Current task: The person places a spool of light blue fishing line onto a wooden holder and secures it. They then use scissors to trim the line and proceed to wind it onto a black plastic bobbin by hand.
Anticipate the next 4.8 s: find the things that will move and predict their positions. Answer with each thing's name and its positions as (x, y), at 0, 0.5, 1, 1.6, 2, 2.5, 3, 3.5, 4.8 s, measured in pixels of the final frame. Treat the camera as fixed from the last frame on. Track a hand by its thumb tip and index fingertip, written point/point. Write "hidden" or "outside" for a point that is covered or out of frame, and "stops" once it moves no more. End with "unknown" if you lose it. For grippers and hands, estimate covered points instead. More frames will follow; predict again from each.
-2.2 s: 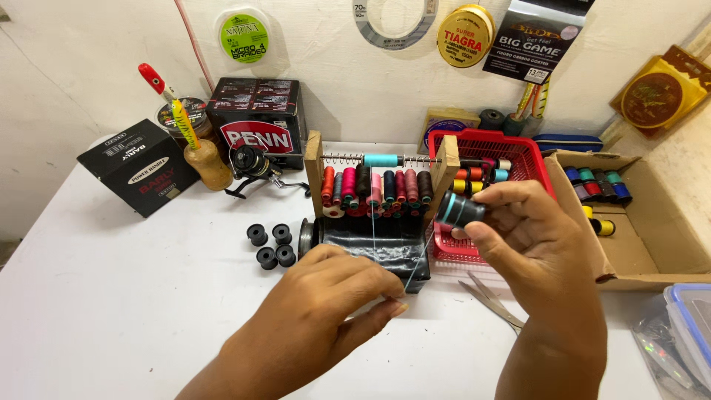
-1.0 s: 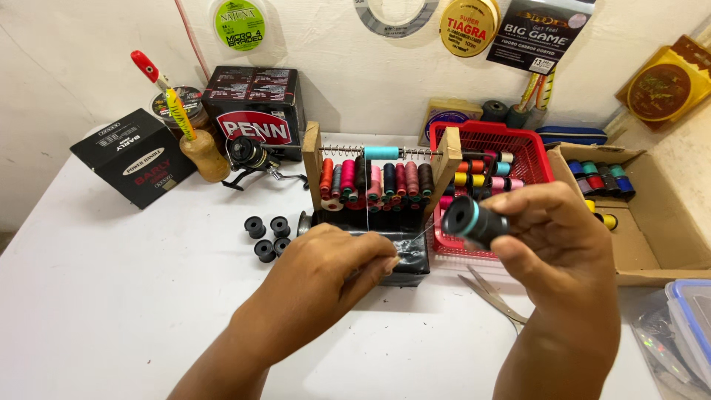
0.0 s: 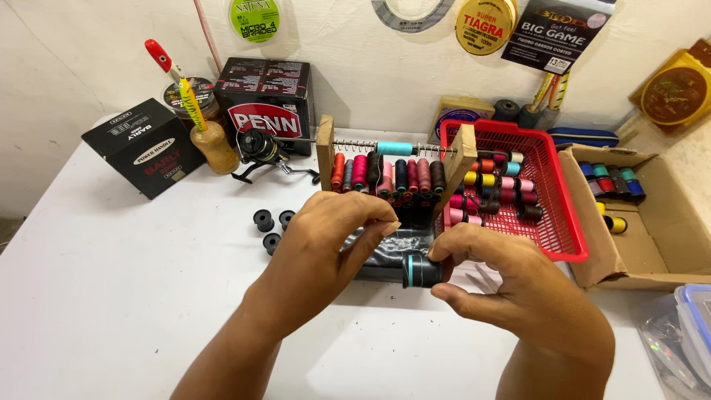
black plastic bobbin: (422, 270) (488, 215) (431, 242) (469, 262) (477, 200) (422, 275) (499, 227) (426, 250) (417, 264)
strand of light blue fishing line: (398, 222) (415, 249) (403, 254) (409, 235) (414, 278) (398, 231) (418, 262) (397, 251) (386, 238)
left hand: (391, 227)/(389, 223) (409, 256)/(406, 253) (400, 260)/(393, 256) (406, 241)/(401, 241) (408, 287)/(405, 280) (392, 235)/(390, 234) (411, 267)/(408, 266) (392, 256)/(387, 256) (379, 243)/(378, 242)
right hand: (437, 295)/(435, 265) (508, 239)/(517, 207) (443, 263)/(446, 236) (502, 285)/(497, 240) (494, 215)/(501, 193) (437, 296)/(434, 267) (526, 249)/(527, 214) (439, 270)/(439, 244) (429, 281)/(429, 258)

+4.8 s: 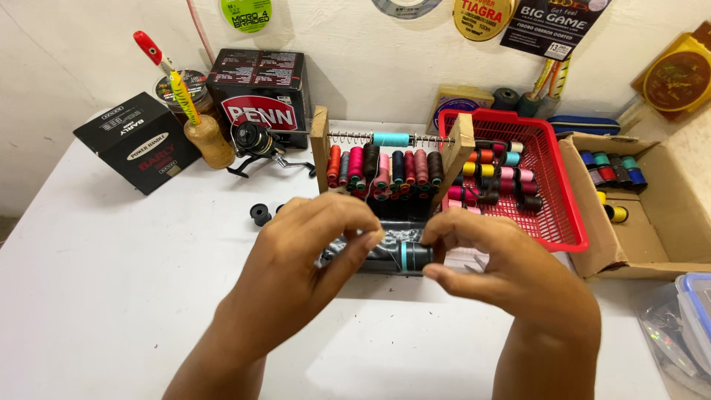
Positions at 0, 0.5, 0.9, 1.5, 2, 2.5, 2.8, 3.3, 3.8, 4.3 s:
black plastic bobbin: (414, 257) (487, 275) (464, 200) (422, 279) (506, 247) (432, 227) (414, 259) (451, 280) (451, 207) (413, 277)
strand of light blue fishing line: (381, 231) (418, 249) (410, 297) (391, 225) (416, 258) (396, 274) (383, 234) (398, 225) (408, 281) (391, 239)
left hand: (375, 237)/(373, 235) (414, 257)/(411, 255) (408, 305)/(402, 301) (386, 230)/(384, 228) (409, 266)/(408, 263) (391, 282)/(386, 276) (377, 239)/(372, 240) (396, 233)/(391, 235) (406, 289)/(404, 282) (390, 246)/(382, 245)
right hand: (427, 274)/(427, 251) (527, 296)/(506, 249) (484, 210)/(484, 190) (438, 299)/(436, 272) (543, 272)/(528, 225) (445, 244)/(448, 221) (426, 280)/(426, 255) (480, 299)/(472, 258) (464, 224)/(469, 200) (428, 296)/(428, 272)

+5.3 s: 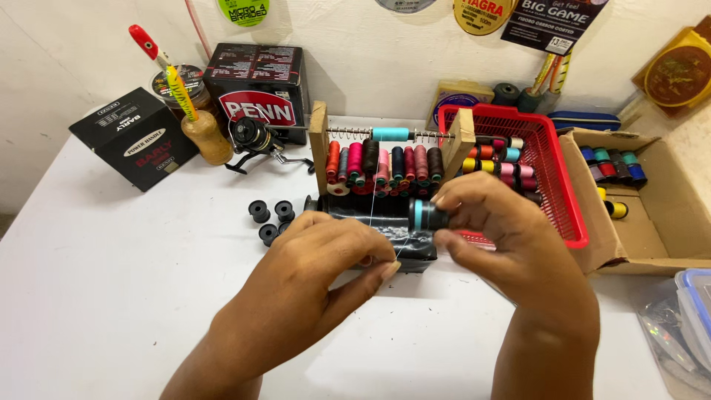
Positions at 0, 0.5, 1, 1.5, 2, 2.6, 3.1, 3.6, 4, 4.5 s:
black plastic bobbin: (429, 216) (412, 250) (449, 251) (446, 200) (410, 251) (490, 193) (468, 177) (406, 276) (455, 262) (416, 232)
strand of light blue fishing line: (396, 261) (390, 224) (400, 226) (404, 271) (389, 243) (386, 240) (390, 262) (379, 230) (402, 250) (388, 271)
left hand: (391, 269)/(385, 266) (386, 232)/(381, 230) (394, 232)/(392, 234) (400, 278)/(396, 272) (384, 249)/(379, 247) (383, 247)/(374, 250) (386, 270)/(379, 267) (376, 235)/(371, 233) (395, 257)/(393, 253) (384, 274)/(374, 274)
right hand: (439, 240)/(441, 210) (424, 272)/(421, 250) (469, 276)/(472, 240) (461, 218)/(465, 190) (422, 268)/(417, 246) (523, 206)/(512, 178) (485, 184)/(492, 168) (419, 295)/(413, 269) (483, 283)/(478, 245) (425, 255)/(425, 228)

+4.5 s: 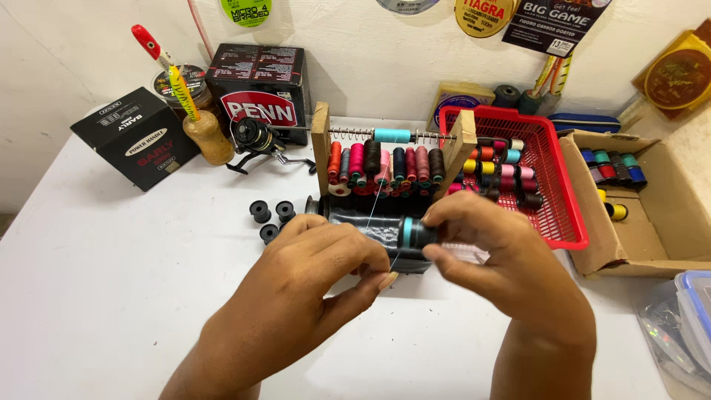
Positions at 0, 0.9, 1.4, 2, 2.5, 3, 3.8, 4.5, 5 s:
black plastic bobbin: (419, 233) (467, 216) (417, 219) (408, 268) (492, 183) (460, 178) (434, 295) (438, 205) (412, 278)
strand of light blue fishing line: (391, 271) (409, 264) (393, 271) (378, 227) (391, 263) (390, 267) (389, 227) (399, 268) (392, 238)
left hand: (387, 275)/(378, 274) (402, 271)/(400, 265) (387, 276)/(386, 274) (371, 236)/(372, 234) (384, 270)/(379, 271) (385, 276)/(381, 272) (384, 233)/(380, 235) (398, 272)/(387, 270) (387, 244)/(381, 243)
right hand: (427, 255)/(427, 229) (485, 238)/(490, 209) (425, 241)/(428, 220) (424, 282)/(415, 257) (520, 193)/(514, 173) (477, 190)/(484, 171) (460, 313)/(452, 276) (451, 223)/(458, 198) (429, 296)/(422, 266)

